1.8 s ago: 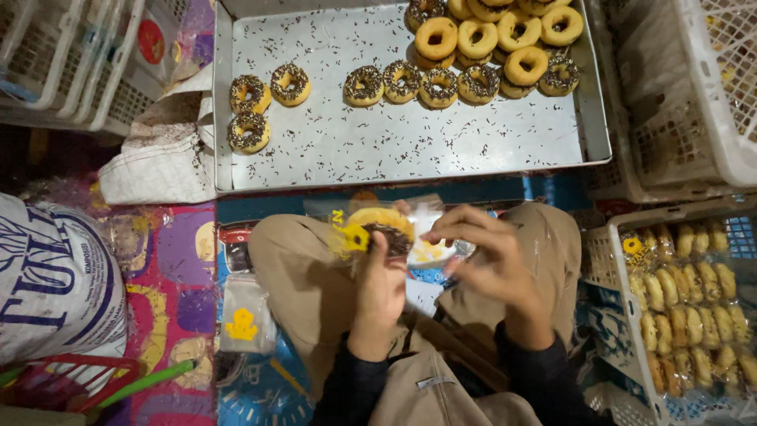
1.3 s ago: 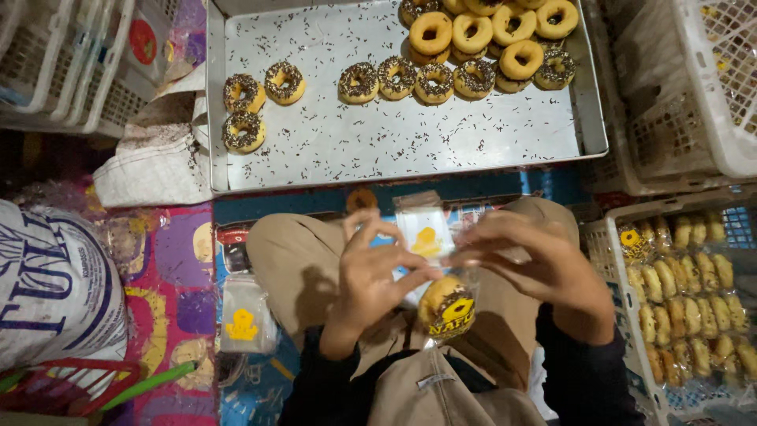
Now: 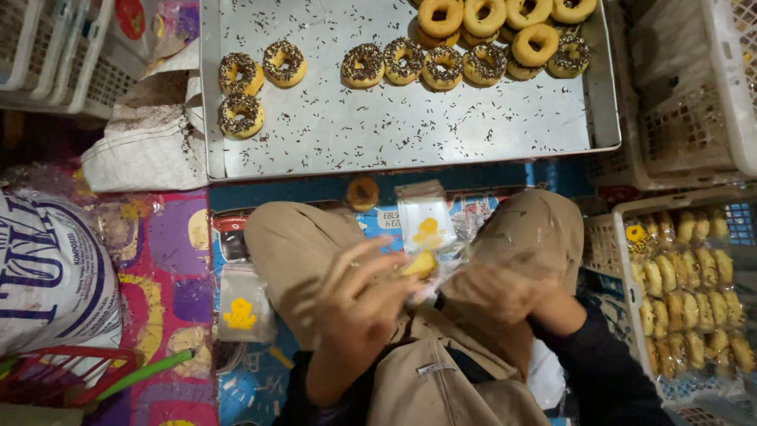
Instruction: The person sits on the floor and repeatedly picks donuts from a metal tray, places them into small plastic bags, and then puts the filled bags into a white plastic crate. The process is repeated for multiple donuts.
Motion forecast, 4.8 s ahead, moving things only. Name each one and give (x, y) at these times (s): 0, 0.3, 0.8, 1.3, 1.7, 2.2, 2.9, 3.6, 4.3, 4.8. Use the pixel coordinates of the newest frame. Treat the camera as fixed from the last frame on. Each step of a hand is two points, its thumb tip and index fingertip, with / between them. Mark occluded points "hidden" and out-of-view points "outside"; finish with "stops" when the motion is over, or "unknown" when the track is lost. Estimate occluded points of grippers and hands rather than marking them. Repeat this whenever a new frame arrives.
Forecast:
chocolate sprinkle donut: (419, 265) (377, 282) (336, 242) (362, 185) stops
clear bag with yellow logo: (416, 267) (376, 280) (338, 245) (362, 186) stops
chocolate sprinkle donut: (535, 45) (535, 45) (535, 45) (535, 45) (535, 45) (535, 45) (535, 45) (532, 33) (392, 194) (464, 281)
clear bag with yellow logo: hidden hidden (425, 217) (422, 213) (458, 187) (448, 215) (518, 159) (363, 166) (383, 189) (465, 277)
left hand: (399, 290)/(408, 283) (350, 216)/(353, 218) (319, 241)/(315, 250) (370, 197)/(358, 199) (466, 215)/(461, 200) (422, 214)/(424, 212) (504, 212)/(500, 169) (337, 163)/(346, 155) (378, 187)/(359, 156) (443, 263)/(428, 256)
right hand: (464, 260)/(459, 250) (439, 264)/(419, 235) (365, 248)/(363, 253) (422, 213)/(426, 213) (455, 237)/(454, 227) (483, 217)/(477, 211) (477, 185)/(501, 143) (517, 29)/(547, 27) (426, 227)/(425, 193) (487, 255)/(462, 239)

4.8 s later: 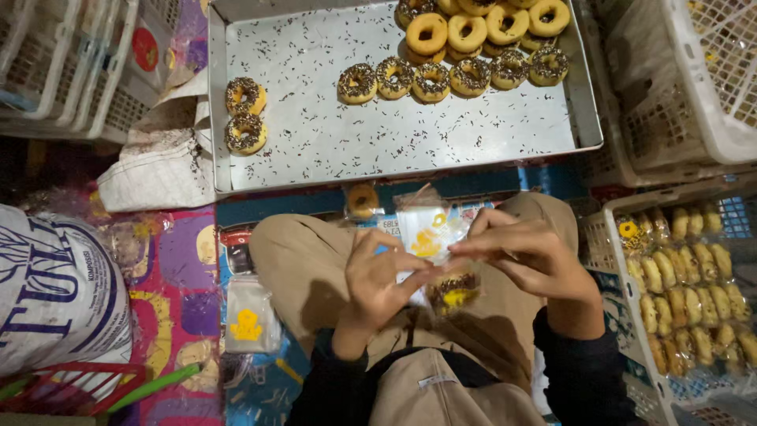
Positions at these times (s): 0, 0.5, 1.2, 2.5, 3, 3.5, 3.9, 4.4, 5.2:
chocolate sprinkle donut: (362, 199) (362, 199) (362, 199) (704, 358) hidden hidden hidden hidden hidden
clear bag with yellow logo: (362, 202) (362, 202) (362, 202) (703, 358) hidden hidden hidden hidden hidden
chocolate sprinkle donut: (453, 290) (422, 301) (337, 274) (716, 345) hidden hidden hidden hidden hidden
clear bag with yellow logo: (450, 284) (425, 290) (339, 274) (727, 341) hidden hidden hidden hidden hidden
left hand: (434, 273)/(418, 267) (404, 292)/(401, 288) (322, 268)/(317, 279) (462, 244)/(472, 233) (428, 233)/(449, 239) (411, 220)/(431, 230) (415, 217)/(434, 229) (412, 223)/(427, 232) (413, 227)/(429, 236)
right hand: (472, 264)/(448, 249) (525, 183)/(535, 179) (360, 282)/(362, 293) (690, 374)/(740, 359) (649, 405)/(670, 396) (741, 334)/outside outside outside outside

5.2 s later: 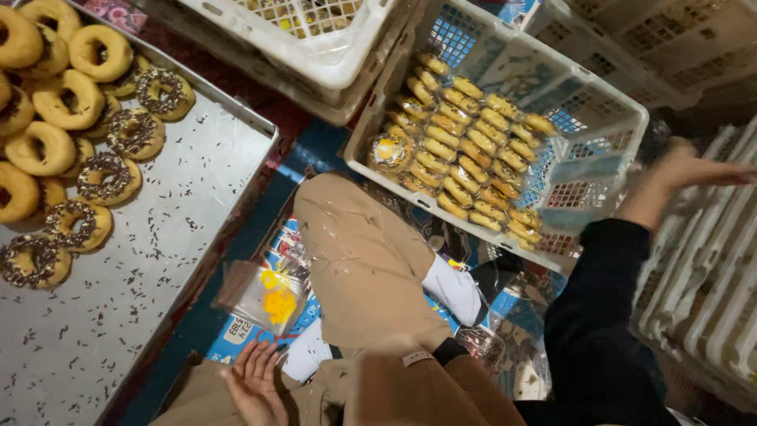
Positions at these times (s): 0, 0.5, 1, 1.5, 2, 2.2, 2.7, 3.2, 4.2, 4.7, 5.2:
chocolate sprinkle donut: (34, 262) (34, 262) (34, 262) (34, 262) (54, 276) (41, 316) outside outside outside outside outside
clear bag with yellow logo: (263, 296) (263, 296) (276, 316) (216, 350) outside outside outside outside outside outside outside
left hand: (222, 372)/(253, 344) (240, 393)/(251, 372) outside (244, 402)/(217, 387) outside outside outside outside outside outside outside
right hand: (686, 128)/outside (317, 334)/(299, 333) (247, 317)/(242, 307) (235, 381)/(205, 372) (41, 324)/(34, 269) (37, 363)/(14, 314) outside outside outside outside outside

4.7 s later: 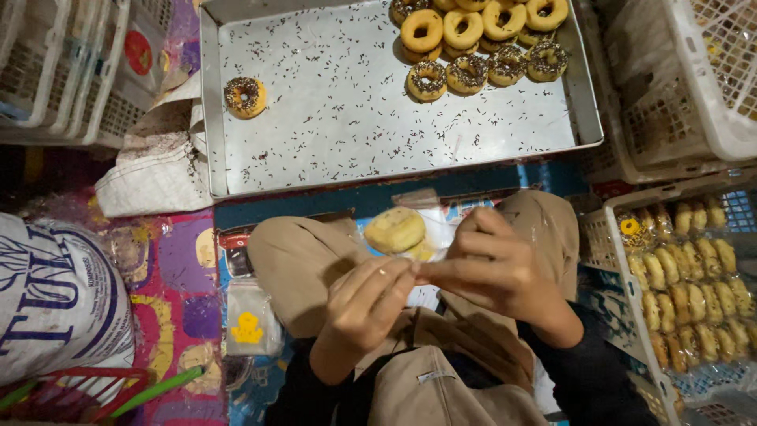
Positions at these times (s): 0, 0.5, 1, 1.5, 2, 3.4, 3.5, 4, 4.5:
chocolate sprinkle donut: (395, 230) (388, 259) (351, 285) (337, 259) (359, 206) hidden hidden hidden hidden
clear bag with yellow logo: (399, 240) (391, 264) (357, 285) (340, 266) (360, 213) hidden hidden hidden hidden
chocolate sprinkle donut: (426, 80) (426, 80) (426, 80) (426, 80) (426, 80) (376, 213) (366, 211) (388, 213) (362, 211)
clear bag with yellow logo: hidden hidden (420, 229) (420, 229) (417, 209) (352, 206) (356, 210) (363, 212) (346, 210)
left hand: (412, 280)/(414, 269) (390, 305)/(385, 295) (322, 238)/(319, 239) (317, 257)/(311, 264) (403, 199)/(390, 195) (325, 203)/(336, 183) (332, 209)/(342, 188) (320, 207)/(332, 188) (349, 218)/(354, 183)
right hand: (437, 285)/(430, 270) (441, 295)/(427, 278) (451, 254)/(453, 223) (365, 257)/(368, 269) (419, 229)/(418, 225) (382, 235)/(388, 192) (374, 234)/(378, 191) (395, 236)/(400, 200) (395, 241)/(395, 213)

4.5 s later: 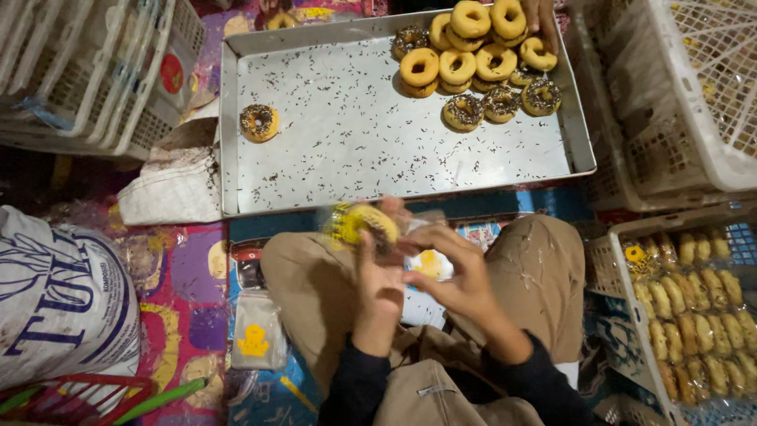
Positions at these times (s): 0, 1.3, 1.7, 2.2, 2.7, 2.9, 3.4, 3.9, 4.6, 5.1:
chocolate sprinkle donut: (373, 227) (388, 319) (348, 294) (372, 230) (367, 236) stops
clear bag with yellow logo: (357, 225) (389, 309) (350, 296) (372, 231) (367, 238) stops
chocolate sprinkle donut: (462, 112) (462, 112) (462, 112) (462, 112) (462, 112) (462, 112) (395, 257) (372, 246) (418, 270) (362, 290)
clear bag with yellow logo: hidden hidden (430, 249) (425, 243) (426, 255) (350, 249) (346, 244) (363, 246) (415, 276) (362, 281)
left hand: (360, 234)/(365, 200) (366, 265)/(363, 268) (332, 289)/(325, 298) (373, 225)/(364, 214) (395, 252)/(402, 239) (328, 239)/(337, 234) (324, 241)/(334, 225) (370, 247)/(353, 221) (400, 295)/(397, 289) (342, 253)/(338, 259)
right hand: (406, 256)/(406, 228) (452, 304)/(440, 267) (367, 295)/(365, 307) (421, 248)/(424, 247) (414, 294)/(413, 254) (418, 175)/(457, 163) (414, 274)/(418, 236) (387, 274)/(389, 248) (413, 306)/(409, 294) (388, 291)/(379, 255)

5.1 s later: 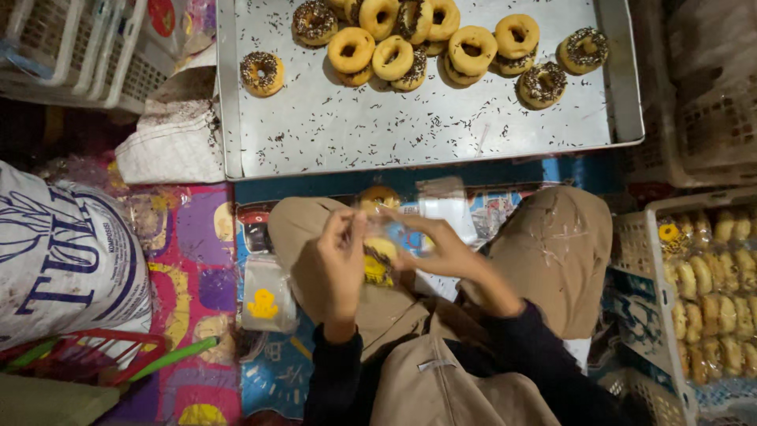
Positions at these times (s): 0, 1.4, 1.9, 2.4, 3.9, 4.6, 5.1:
chocolate sprinkle donut: (378, 199) (557, 243) hidden hidden hidden hidden hidden
chocolate sprinkle donut: (378, 198) (547, 230) hidden hidden hidden hidden hidden
clear bag with yellow logo: (378, 199) (552, 229) hidden hidden hidden hidden hidden
chocolate sprinkle donut: (378, 260) (531, 259) hidden hidden hidden hidden hidden
clear bag with yellow logo: (378, 251) (582, 257) hidden hidden hidden hidden hidden
chocolate sprinkle donut: (541, 85) (541, 85) (541, 85) (541, 85) (541, 85) (411, 217) (439, 286)
clear bag with yellow logo: (444, 207) (444, 207) (444, 207) (444, 207) (389, 206) (401, 214) (433, 276)
left hand: (356, 219)/(352, 224) (529, 256)/(533, 227) (516, 248)/(523, 246) (472, 222)/(477, 225) (362, 178)/(378, 175) (376, 204)/(391, 183) (425, 246)/(428, 237)
right hand: (404, 258)/(395, 220) (542, 261)/(542, 228) (738, 384)/outside (725, 363)/outside (484, 154)/(480, 152) (428, 244)/(434, 207) (450, 277)/(439, 262)

